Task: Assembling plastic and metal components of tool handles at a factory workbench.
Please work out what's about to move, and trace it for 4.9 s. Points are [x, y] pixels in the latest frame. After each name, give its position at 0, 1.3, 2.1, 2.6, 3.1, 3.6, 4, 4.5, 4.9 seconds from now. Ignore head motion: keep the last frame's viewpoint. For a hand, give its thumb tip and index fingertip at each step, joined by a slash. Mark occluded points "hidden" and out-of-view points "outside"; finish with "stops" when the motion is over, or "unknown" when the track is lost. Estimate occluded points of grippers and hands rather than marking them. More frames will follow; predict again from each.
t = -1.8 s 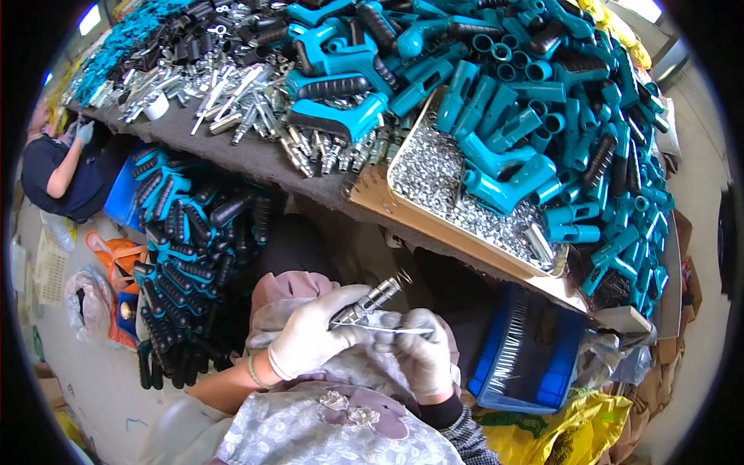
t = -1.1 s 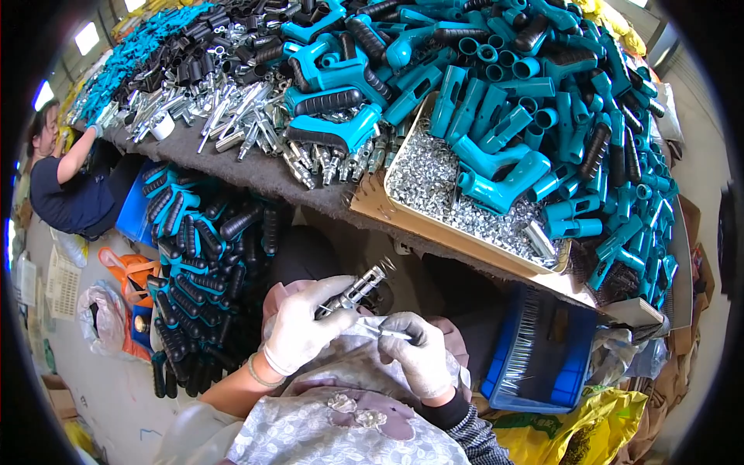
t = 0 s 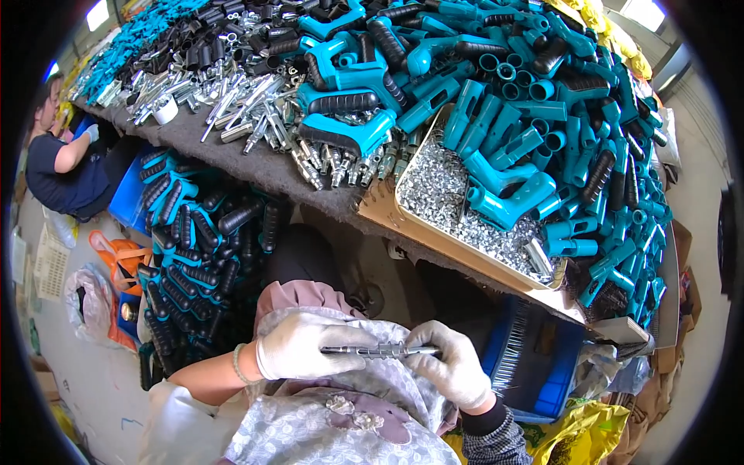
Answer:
metal barrel assembly with spring: [366, 350] [376, 350] [381, 345] [381, 344] [380, 341] [371, 326] [373, 331] [389, 340] [361, 349]
teal slotted plastic sleeve: [572, 248] [572, 248] [572, 248] [572, 248] [572, 248] [559, 247] [569, 241] [478, 329] [433, 346]
left hand: [357, 362]/[369, 342] [362, 360]/[371, 341] [372, 356]/[377, 336] [369, 353]/[376, 338] [361, 352]/[366, 337] [364, 337]/[367, 321] [370, 345]/[373, 328] [381, 352]/[388, 330] [367, 360]/[373, 337]
right hand: [409, 361]/[412, 348] [406, 359]/[415, 344] [429, 340]/[426, 333] [418, 353]/[407, 344] [413, 351]/[399, 346] [572, 253]/[569, 241] [580, 252]/[584, 236] [482, 335]/[478, 320] [447, 355]/[434, 336]

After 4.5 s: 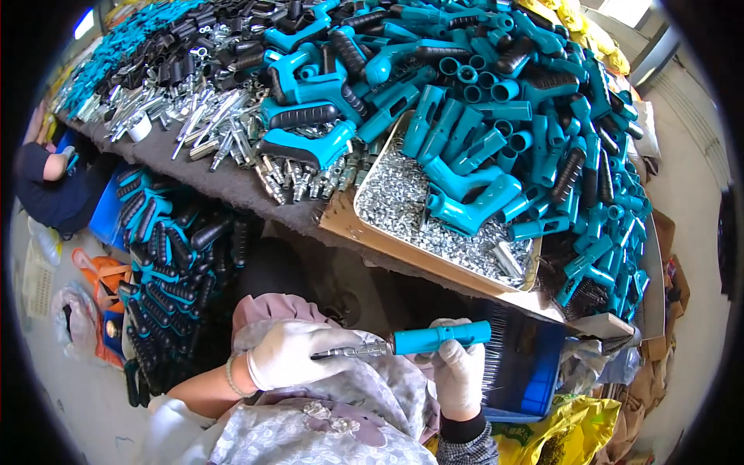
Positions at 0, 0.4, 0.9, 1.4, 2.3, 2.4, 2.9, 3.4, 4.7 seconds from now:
metal barrel assembly with spring: [355, 351] [328, 361] [322, 374] [330, 379] [388, 360] [390, 357] [370, 349] [360, 346] [362, 355]
teal slotted plastic sleeve: [442, 337] [397, 356] [365, 375] [371, 381] [385, 360] [387, 357] [368, 349] [354, 347] [361, 354]
short shiny metal tube: [508, 258] [508, 258] [508, 258] [508, 258] [506, 246] [507, 245] [404, 348] hidden hidden
left hand: [347, 364]/[353, 341] [334, 371]/[339, 349] [339, 394]/[349, 359] [354, 402]/[371, 364] [369, 378]/[387, 347] [368, 375]/[386, 345] [351, 368]/[350, 345] [342, 364]/[344, 338] [342, 375]/[349, 337]
right hand: [446, 343]/[444, 328] [412, 364]/[401, 345] [372, 385]/[379, 377] [377, 388]/[383, 378] [502, 265]/[503, 265] [504, 262]/[504, 263] [404, 343]/[400, 338] [387, 349]/[382, 341] [366, 393]/[345, 356]

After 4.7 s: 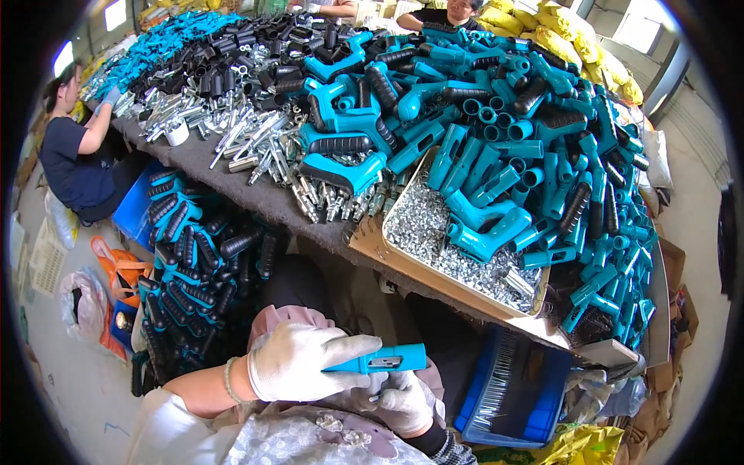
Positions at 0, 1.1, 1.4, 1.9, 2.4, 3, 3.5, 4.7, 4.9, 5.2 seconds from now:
metal barrel assembly with spring: [384, 362] [380, 361] [382, 365] [385, 376] [379, 374] [364, 348] [364, 346] hidden hidden hidden
teal slotted plastic sleeve: [384, 360] [382, 359] [383, 362] [381, 376] [375, 374] [364, 345] [362, 344] [360, 355] [354, 359] [365, 374]
left hand: [363, 379]/[374, 344] [349, 376]/[370, 339] [351, 378]/[373, 343] [355, 393]/[383, 356] [352, 393]/[383, 358] [344, 364]/[356, 331] [342, 360]/[359, 330] [360, 370]/[365, 346] [359, 374]/[368, 348] [354, 385]/[370, 362]
right hand: [382, 400]/[364, 365] [402, 397]/[417, 352] [399, 394]/[398, 361] [418, 384]/[410, 370] [438, 390]/[434, 375] [412, 345]/[399, 329] [403, 352]/[392, 337] [379, 371]/[375, 364] [373, 371]/[385, 357] [370, 385]/[384, 366]

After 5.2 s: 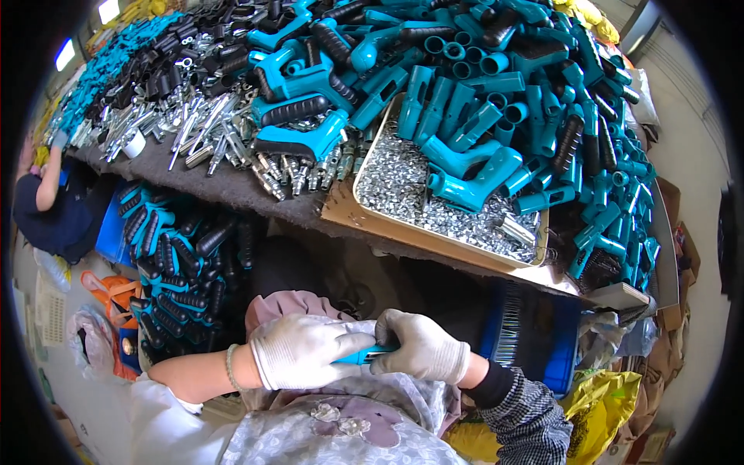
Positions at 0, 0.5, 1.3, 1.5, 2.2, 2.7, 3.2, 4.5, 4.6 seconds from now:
teal slotted plastic sleeve: [365, 355] [383, 337] [378, 328] [377, 335] [356, 334] [386, 317] [369, 305] [364, 285] [364, 285]
left hand: [355, 369]/[368, 342] [359, 351]/[375, 321] [355, 347]/[362, 311] [359, 352]/[371, 304] [360, 349]/[363, 295] [352, 333]/[372, 311] [354, 332]/[358, 295] [349, 316]/[356, 285] [349, 318]/[356, 286]
right hand: [373, 367]/[385, 342] [472, 241]/[479, 235] [416, 293]/[407, 283] [387, 316]/[385, 310] [381, 342]/[368, 316] [461, 226]/[471, 229] [464, 230]/[470, 231] [369, 309]/[376, 303] [369, 309]/[376, 303]

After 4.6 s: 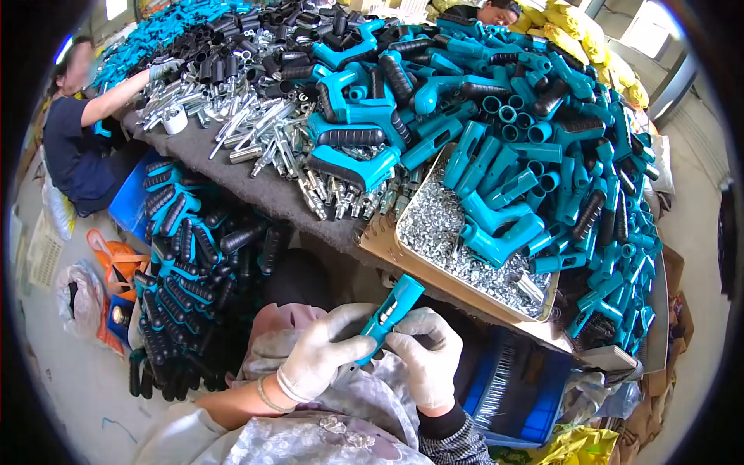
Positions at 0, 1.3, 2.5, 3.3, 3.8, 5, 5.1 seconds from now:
metal barrel assembly with spring: hidden [309, 365] [262, 334] [345, 401] hidden hidden hidden
teal slotted plastic sleeve: [389, 315] [356, 308] [302, 285] [398, 366] [409, 353] [410, 363] [408, 364]
black ribbed plastic collar: hidden hidden [367, 289] [445, 335] [395, 358] [401, 365] [399, 365]
left hand: [372, 343]/[380, 315] [330, 321]/[371, 316] [280, 299]/[303, 295] [382, 381]/[390, 367] [399, 383]/[394, 355] [392, 388]/[408, 349] [390, 389]/[404, 350]
right hand: [390, 338]/[398, 334] [368, 318]/[357, 300] [389, 273]/[358, 270] [460, 350]/[441, 310] [411, 370]/[427, 339] [563, 295]/[568, 281] [560, 295]/[564, 279]

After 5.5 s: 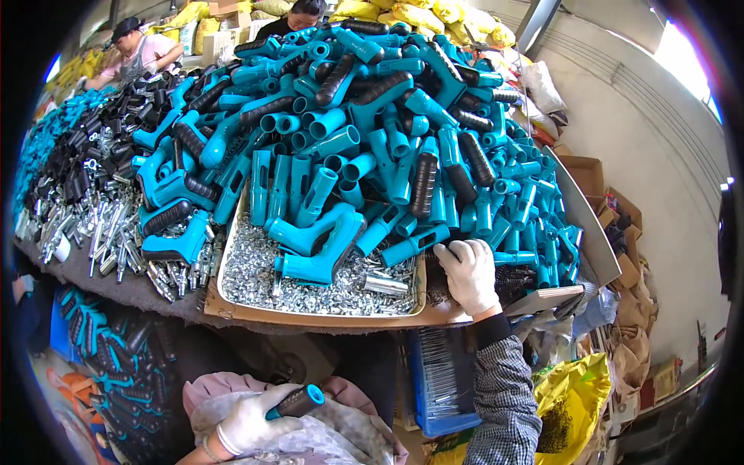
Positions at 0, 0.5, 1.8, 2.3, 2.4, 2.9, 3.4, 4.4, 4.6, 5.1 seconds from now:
teal slotted plastic sleeve: [306, 399] [315, 399] [327, 391] [331, 394] [330, 395] [333, 396] [331, 393] [319, 378] [316, 377] [304, 379]
black ribbed plastic collar: [296, 403] [306, 403] [318, 396] [323, 398] [320, 398] [325, 399] [322, 398] [311, 385] [308, 384] [296, 387]
bunch of dark coil springs: [438, 281] [438, 281] [439, 263] [438, 275] [438, 274] [465, 249] [482, 240] [482, 245] [484, 245] [495, 263]
left hand: [302, 426]/[295, 385] [312, 426]/[306, 385] [322, 419]/[316, 378] [326, 424]/[320, 382] [327, 422]/[320, 381] [331, 425]/[325, 383] [326, 423]/[319, 380] [323, 415]/[307, 370] [322, 413]/[305, 367] [311, 417]/[290, 372]
right hand: [446, 261]/[438, 246] [459, 253]/[453, 239] [443, 253]/[437, 236] [438, 267]/[435, 252] [438, 262]/[438, 247] [485, 235]/[479, 229] [507, 222]/[503, 214] [501, 232]/[500, 222] [509, 231]/[506, 222] [516, 249]/[518, 239]

